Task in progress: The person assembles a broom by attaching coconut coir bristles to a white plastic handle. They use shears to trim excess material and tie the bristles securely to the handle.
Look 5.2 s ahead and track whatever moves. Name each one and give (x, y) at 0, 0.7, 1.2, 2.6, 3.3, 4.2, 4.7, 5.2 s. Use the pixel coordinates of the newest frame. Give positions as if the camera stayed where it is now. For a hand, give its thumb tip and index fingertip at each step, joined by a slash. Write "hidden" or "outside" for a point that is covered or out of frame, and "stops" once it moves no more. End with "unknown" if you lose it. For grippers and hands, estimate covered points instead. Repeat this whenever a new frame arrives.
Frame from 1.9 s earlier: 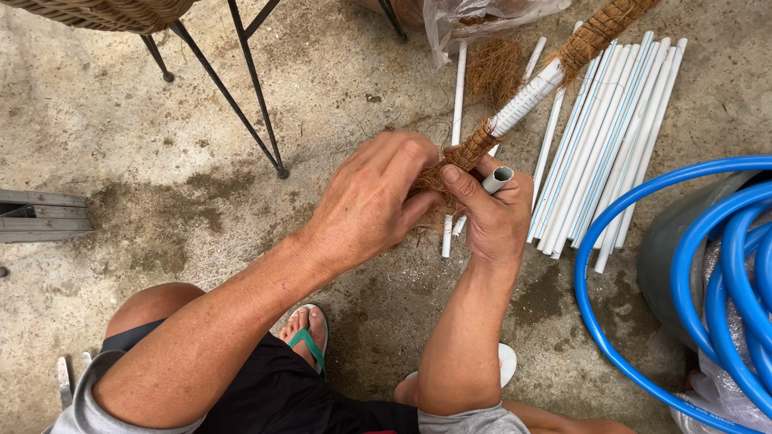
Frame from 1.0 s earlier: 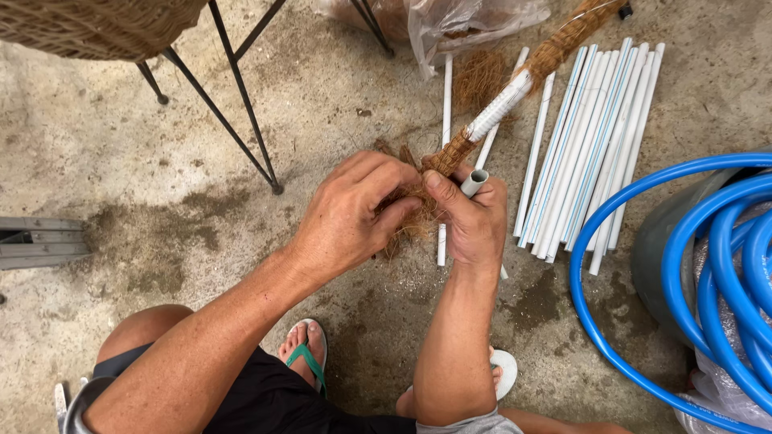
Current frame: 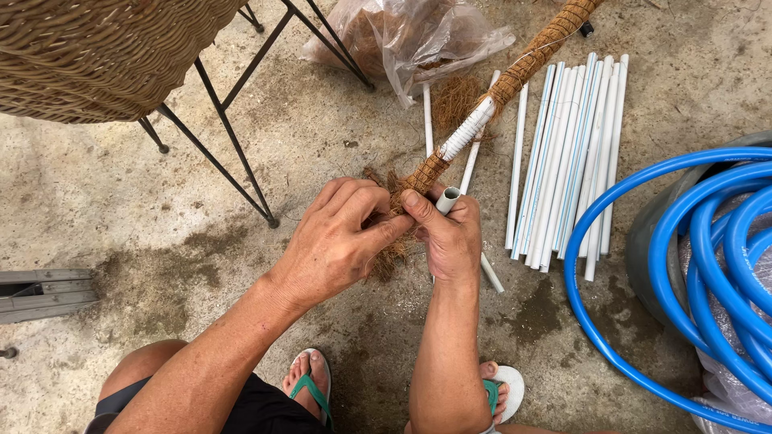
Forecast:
coir-wrapped white pole: (468, 128) (465, 133) (453, 135) (478, 150) (478, 152) (468, 138) (478, 142) (475, 142)
short gray pipe spool: (446, 200) (442, 203) (436, 207) (448, 224) (445, 223) (428, 216) stops
left hand: (384, 237)/(409, 222) (394, 224)/(385, 206) (394, 228)/(387, 198) (384, 231)/(381, 208) (386, 228)/(375, 222) (379, 223)/(372, 219) (376, 215)/(375, 197) (379, 210)/(379, 178)
right hand: (413, 198)/(412, 202) (408, 197)/(418, 215) (399, 204)/(399, 203) (403, 231)/(404, 196) (401, 230)/(404, 200) (398, 213)/(396, 210) (403, 204)/(400, 190) (400, 209)/(401, 211)

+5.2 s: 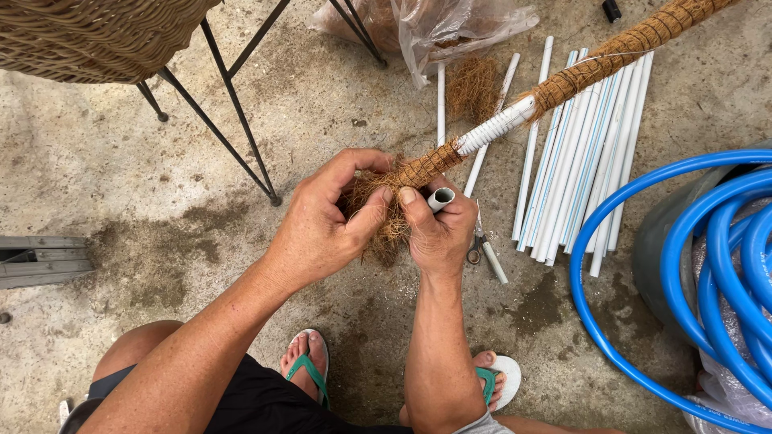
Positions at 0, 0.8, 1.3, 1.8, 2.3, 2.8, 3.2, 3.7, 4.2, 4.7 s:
left hand: (388, 195)/(390, 160) (396, 200)/(399, 175) (396, 202)/(396, 179) (376, 172)/(383, 190) (388, 207)/(396, 177) (393, 205)/(398, 174) (390, 208)/(401, 183) (389, 210)/(394, 167) (398, 219)/(387, 167) (391, 218)/(396, 166)
right hand: (409, 194)/(409, 196) (412, 194)/(419, 202) (417, 193)/(416, 174) (407, 195)/(421, 223) (406, 197)/(406, 177) (418, 201)/(411, 178) (417, 218)/(415, 175) (403, 208)/(411, 172) stops

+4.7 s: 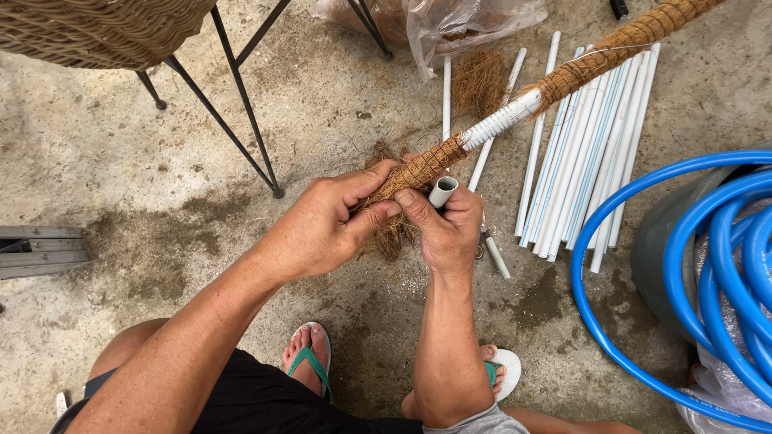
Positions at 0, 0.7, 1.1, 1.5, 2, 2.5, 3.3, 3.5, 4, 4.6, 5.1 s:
coir-wrapped white pole: (501, 119) (481, 96) (441, 81) (422, 99) (425, 216) (460, 288) (399, 332) (448, 267) (461, 170) (457, 185) (459, 295)
short gray pipe spool: (442, 192) (432, 204) (389, 232) (343, 274) (388, 253) (445, 185) (413, 241) (421, 223) (396, 262) (371, 285) (426, 243)
left hand: (395, 211)/(400, 159) (375, 193)/(387, 164) (349, 166)/(351, 127) (322, 161)/(328, 128) (350, 222)/(372, 193) (350, 247)/(362, 228) (305, 273)/(309, 266) (326, 249)/(338, 236) (361, 214)/(358, 200) (364, 218)/(355, 207) (376, 259)/(398, 248)
right hand: (404, 196)/(410, 166) (404, 193)/(409, 207) (362, 215)/(396, 235) (347, 258)/(356, 258) (381, 241)/(392, 235) (405, 205)/(444, 203) (383, 257)/(404, 269) (390, 243)/(398, 256) (366, 257)/(392, 260) (383, 285)/(378, 275) (413, 256)/(423, 242)

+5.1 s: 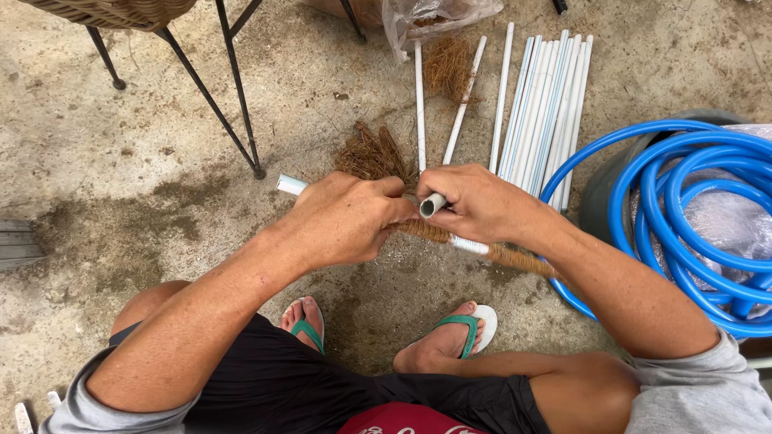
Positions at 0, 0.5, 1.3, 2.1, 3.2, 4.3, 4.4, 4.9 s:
coir-wrapped white pole: (468, 245) (424, 284) (427, 68) (434, 61) (475, 74) (489, 40) (491, 39) (458, 30)
short gray pipe spool: (433, 205) (382, 200) (387, 132) (405, 149) (431, 146) (447, 133) (445, 140) (403, 187)
left hand: (388, 226)/(407, 214) (330, 254)/(333, 241) (342, 140)/(333, 135) (371, 147)/(359, 133) (385, 163)/(383, 153) (396, 149)/(399, 153) (394, 148)/(397, 151) (359, 126)/(351, 132)
right hand: (421, 219)/(431, 205) (359, 226)/(383, 225) (364, 141)/(371, 140) (383, 155)/(390, 159) (406, 145)/(402, 150) (432, 140)/(425, 129) (427, 145)/(421, 152) (378, 180)/(412, 184)

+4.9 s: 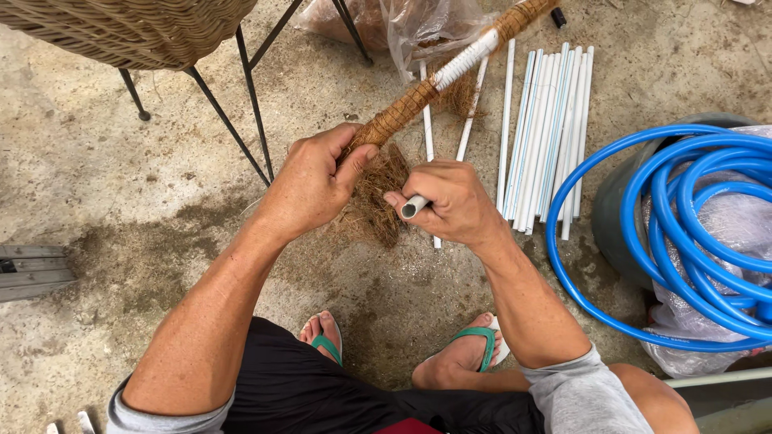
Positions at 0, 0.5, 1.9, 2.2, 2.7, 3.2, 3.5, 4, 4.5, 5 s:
coir-wrapped white pole: (464, 59) (448, 61) (490, 252) (460, 277) (458, 141) (452, 110) (442, 98) (433, 99) (466, 187) (466, 263)
short gray pipe spool: (415, 206) (392, 231) (452, 171) (421, 204) (400, 183) (393, 185) (387, 196) (365, 236) (387, 247) (420, 181)
left hand: (373, 150)/(365, 155) (354, 148)/(344, 124) (387, 220)/(401, 201) (350, 236)/(360, 217) (344, 188)/(350, 184) (363, 185)/(351, 157) (362, 172)/(347, 153) (349, 160)/(331, 160) (361, 198)/(351, 197) (369, 246)/(351, 237)
right hand: (391, 200)/(423, 203) (378, 222)/(405, 222) (423, 197)/(462, 192) (401, 223)/(424, 230) (375, 188)/(382, 199) (370, 184)/(381, 198) (362, 194)/(376, 204) (349, 238)/(375, 234) (376, 225)/(395, 224) (397, 210)/(427, 204)

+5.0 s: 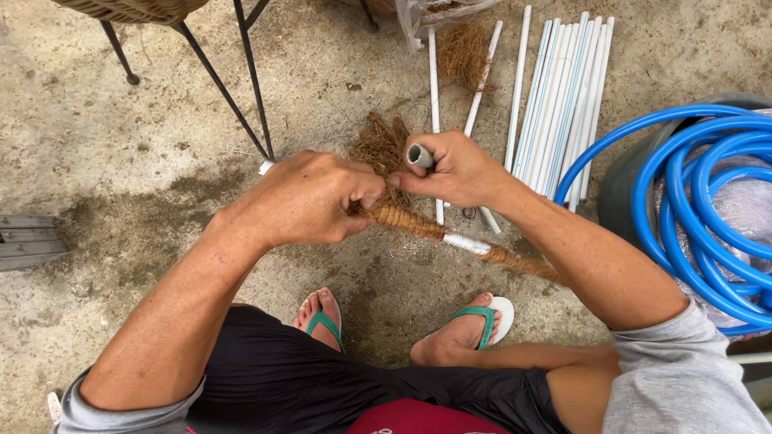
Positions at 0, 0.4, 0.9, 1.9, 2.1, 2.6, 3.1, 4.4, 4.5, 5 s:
coir-wrapped white pole: (466, 244) (446, 280) (410, 228) (401, 40) (406, 39) (436, 121) (455, 201) (449, 112) (450, 47) outside
short gray pipe spool: (420, 157) (385, 212) (354, 186) (347, 199) (349, 200) (355, 222) (420, 130) (377, 153) (387, 132) (437, 142)
left hand: (365, 225)/(346, 215) (335, 245)/(320, 230) (296, 206)/(289, 192) (321, 125)/(305, 120) (314, 123)/(302, 120) (332, 133)/(332, 143) (355, 176)/(342, 184) (315, 148)/(312, 146) (326, 128)/(322, 124) (343, 99)/(341, 96)
right hand: (395, 187)/(426, 181) (369, 226)/(386, 235) (340, 203)/(337, 207) (322, 202)/(350, 209) (333, 204)/(354, 202) (350, 199)/(367, 202) (386, 145)/(419, 142) (353, 161)/(363, 178) (363, 138)/(376, 155) (397, 130)/(408, 149)

